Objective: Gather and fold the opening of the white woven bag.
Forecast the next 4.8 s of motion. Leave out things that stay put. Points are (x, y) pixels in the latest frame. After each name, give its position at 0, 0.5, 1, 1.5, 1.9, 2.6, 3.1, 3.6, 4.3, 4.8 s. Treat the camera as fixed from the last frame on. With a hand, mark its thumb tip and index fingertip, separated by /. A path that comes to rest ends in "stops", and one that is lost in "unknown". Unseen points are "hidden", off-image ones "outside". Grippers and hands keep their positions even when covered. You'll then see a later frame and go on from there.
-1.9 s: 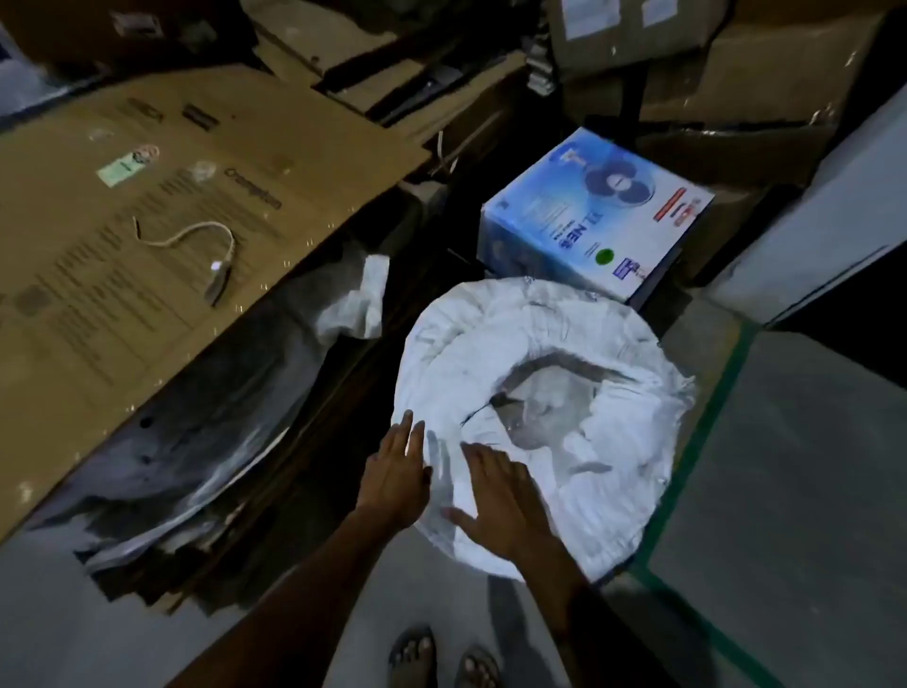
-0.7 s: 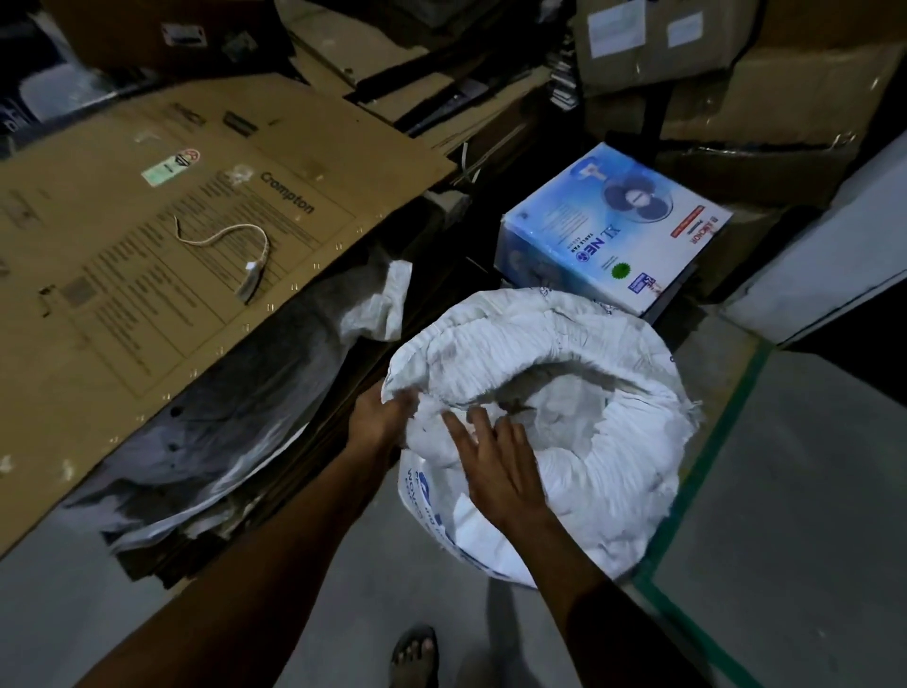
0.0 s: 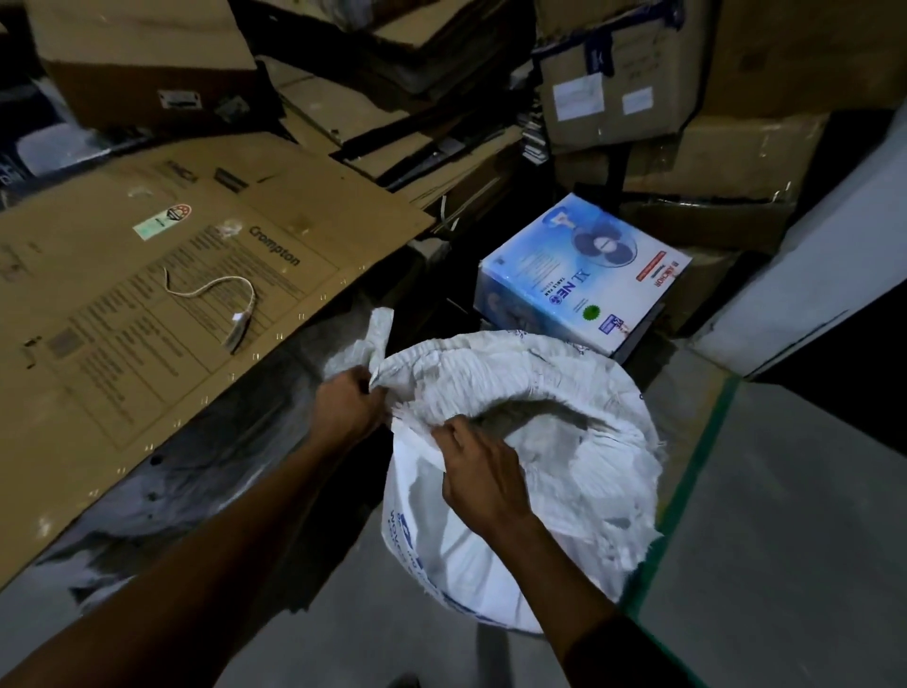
white woven bag: (527, 475) (512, 475) (505, 481) (507, 488) (507, 491) (514, 489) (525, 484) (517, 485) (522, 483) (544, 480)
left hand: (377, 390)/(376, 389) (357, 384)/(357, 388) (339, 388)/(370, 359) (388, 430)/(359, 405) (362, 393)/(346, 387) (460, 433)/(485, 401) (492, 404)/(489, 388) (479, 393)/(474, 367) (491, 395)/(492, 383) (475, 399)/(477, 384)
right hand: (461, 468)/(441, 442) (463, 393)/(461, 383) (481, 380)/(486, 373) (492, 374)/(504, 377) (497, 373)/(496, 366) (470, 365)/(471, 363) (504, 390)/(481, 376) (491, 385)/(494, 364) (514, 404)/(535, 379) (549, 374)/(545, 378)

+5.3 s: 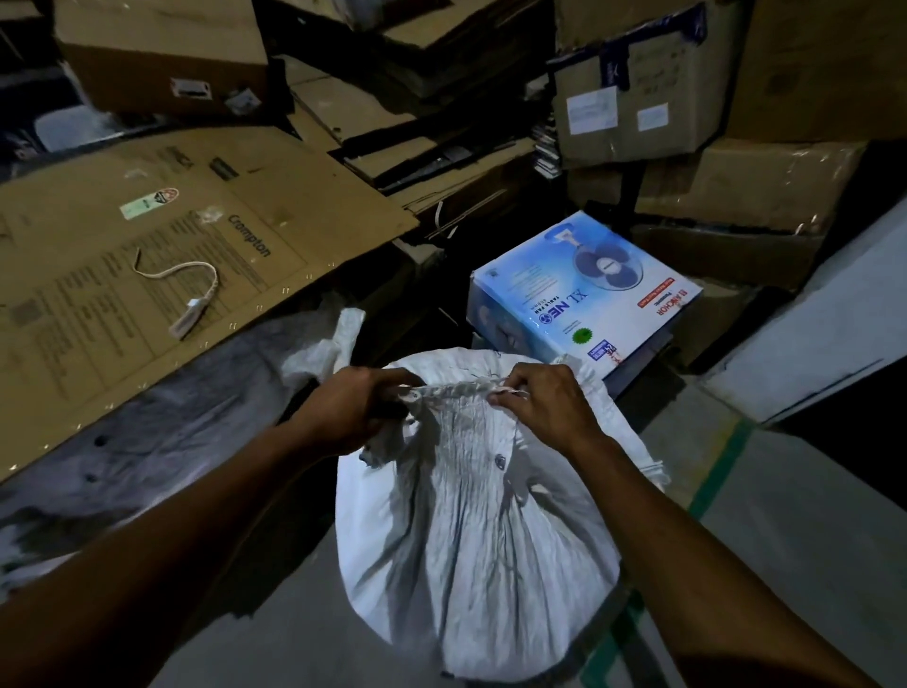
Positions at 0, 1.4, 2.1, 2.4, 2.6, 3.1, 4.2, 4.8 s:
white woven bag: (479, 511) (492, 520) (491, 520) (493, 520) (492, 520) (493, 521) (499, 523) (496, 527)
left hand: (400, 406)/(420, 382) (501, 451)/(469, 417) (459, 440)/(444, 418) (449, 437)/(438, 418) (448, 437)/(442, 420) (442, 430)/(438, 413) (503, 439)/(519, 405) (485, 434)/(509, 405)
right hand: (490, 396)/(509, 388) (496, 438)/(494, 413) (534, 435)/(546, 426) (530, 437)/(533, 424) (541, 432)/(538, 433) (555, 404)/(561, 399) (516, 398)/(513, 410) (562, 448)/(577, 415)

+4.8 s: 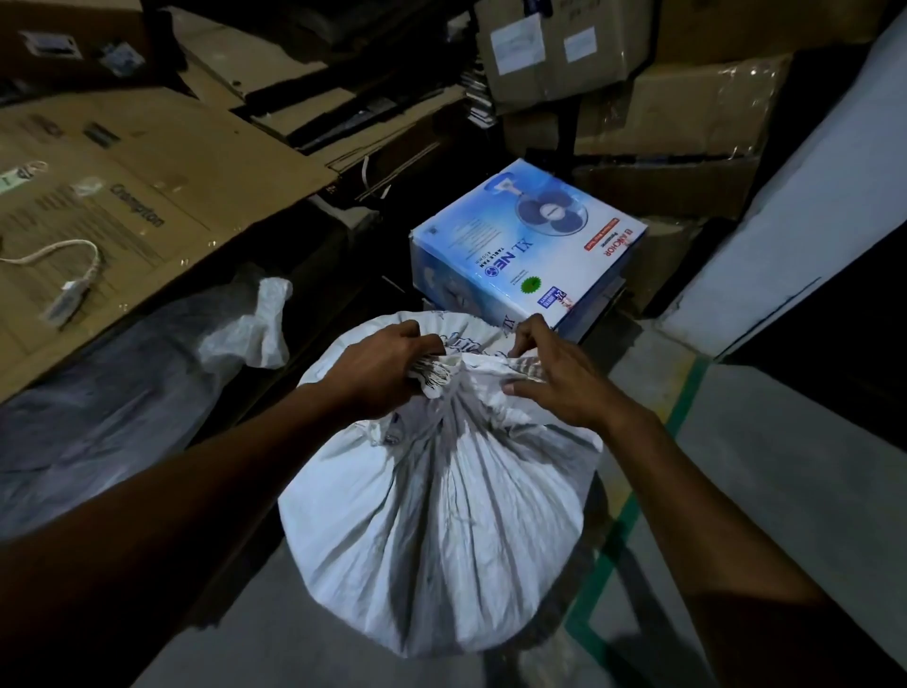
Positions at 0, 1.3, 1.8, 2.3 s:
left hand: (418, 387)/(442, 352) (451, 401)/(486, 369) (469, 367)/(466, 322) (482, 362)/(438, 343)
right hand: (503, 390)/(516, 352) (464, 325)/(463, 344) (447, 406)/(485, 358) (464, 381)/(465, 366)

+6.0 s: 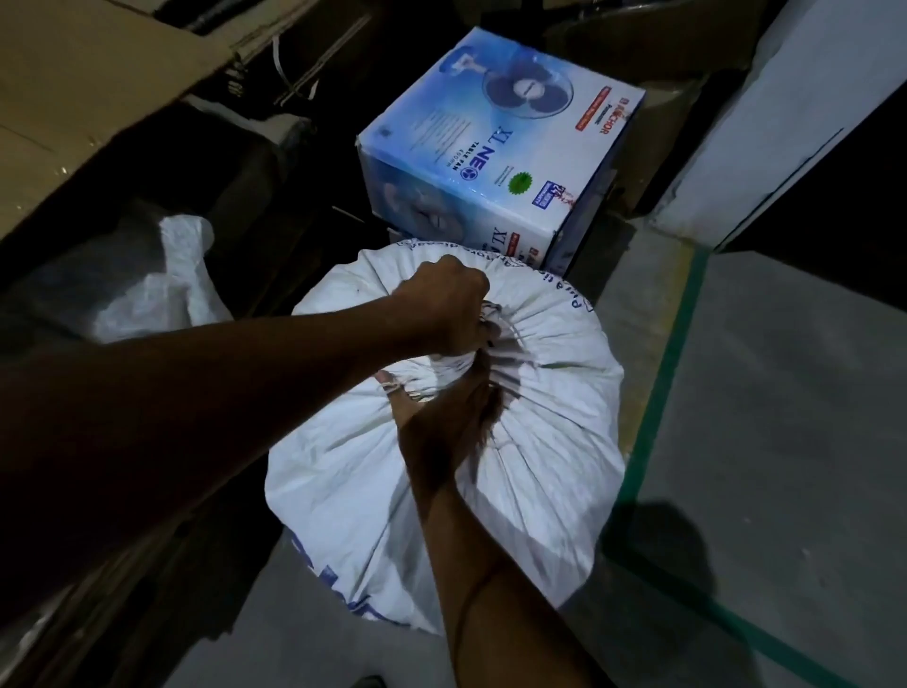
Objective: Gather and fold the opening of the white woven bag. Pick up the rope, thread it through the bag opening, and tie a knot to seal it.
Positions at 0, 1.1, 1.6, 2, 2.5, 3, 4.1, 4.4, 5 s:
thin white rope strip: outside outside outside outside outside outside outside outside (155, 260)
left hand: (496, 328)/(471, 303) (467, 358)/(471, 309) (478, 352)/(469, 312) (477, 332)/(481, 300) (372, 321)/(382, 279) (174, 332)/(193, 295) outside outside outside

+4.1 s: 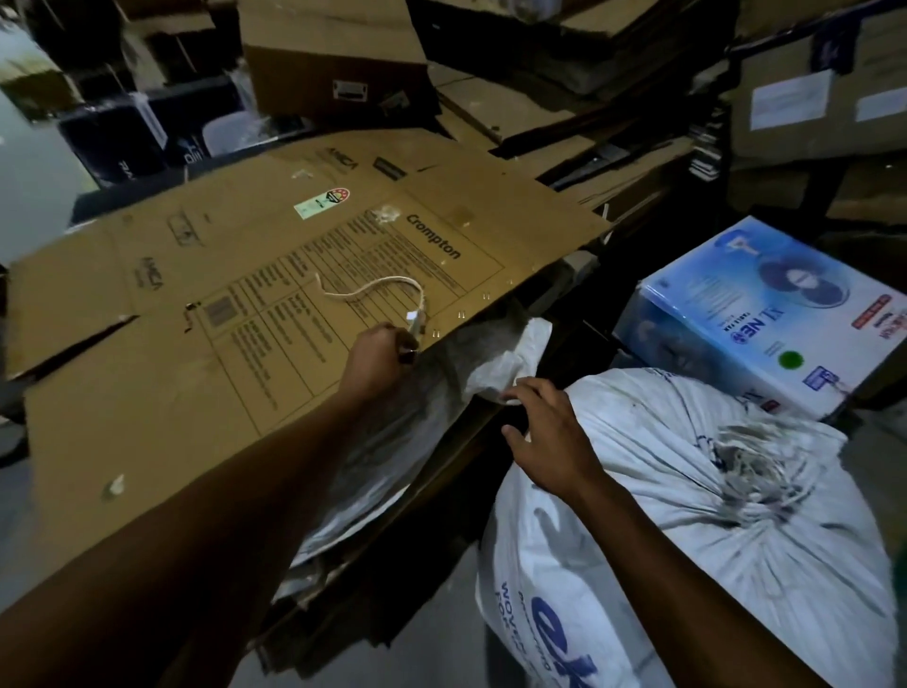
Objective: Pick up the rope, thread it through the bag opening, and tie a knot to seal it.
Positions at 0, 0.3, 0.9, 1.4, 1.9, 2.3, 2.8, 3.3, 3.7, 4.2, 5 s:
thin white rope strip: (397, 279) (488, 334) (582, 364) (609, 360) (691, 382) (792, 398) (834, 414) (682, 420) (717, 476) (728, 484) (715, 494)
left hand: (414, 358)/(416, 349) (485, 366)/(475, 361) (577, 388)/(572, 379) (594, 370)/(613, 358) (636, 389)/(636, 385) (731, 405)/(729, 396) (701, 401)/(714, 399) (685, 439)/(684, 434) (712, 517)/(688, 491) (741, 511)/(717, 483) (723, 513)/(706, 504)
right hand: (509, 428)/(505, 396) (511, 382)/(517, 328) (604, 343)/(618, 355) (640, 369)/(641, 373) (781, 405)/(793, 410) (899, 431)/outside (834, 445)/(837, 445) (803, 507)/(806, 495) (762, 529)/(763, 512) (753, 537)/(753, 531) (740, 528)/(754, 532)

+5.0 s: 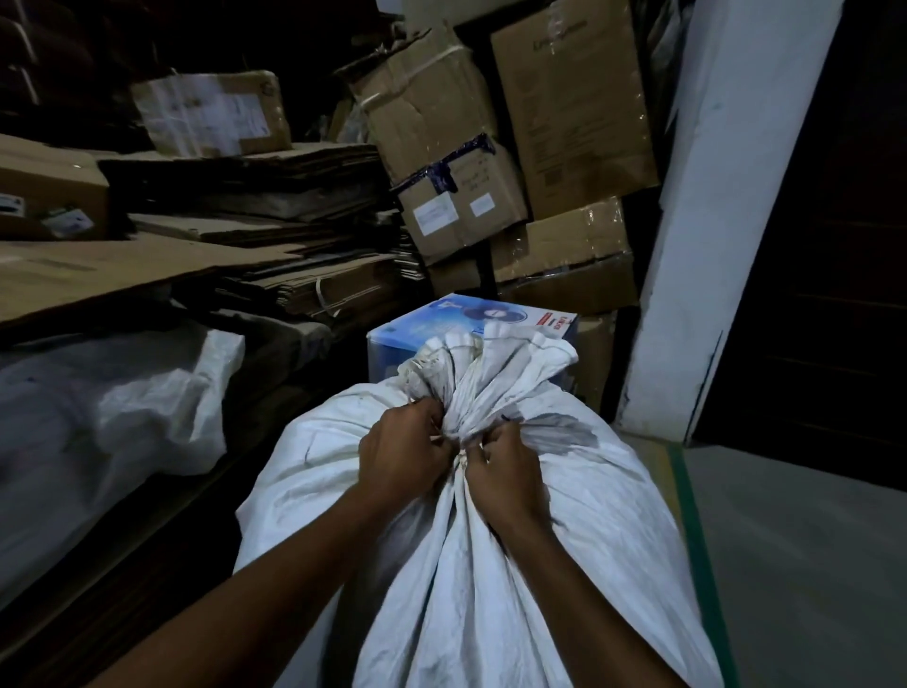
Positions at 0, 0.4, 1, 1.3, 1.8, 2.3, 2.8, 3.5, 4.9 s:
thin white rope strip: (459, 445) (464, 441) (466, 439) (460, 440) (460, 447) (466, 455) (484, 488) stops
left hand: (453, 435)/(433, 432) (466, 437)/(448, 440) (468, 437)/(448, 437) (460, 439)/(441, 443) (443, 446)/(452, 436) (435, 476)/(466, 471) (463, 481)/(456, 486) (455, 479)/(460, 480) (476, 484)/(476, 473)
right hand: (472, 441)/(488, 441) (479, 442)/(485, 443) (479, 453)/(480, 454) (476, 463)/(457, 458) (483, 462)/(455, 428) (480, 465)/(454, 436) (481, 471)/(456, 438) (482, 471)/(456, 438) (492, 472)/(486, 467)

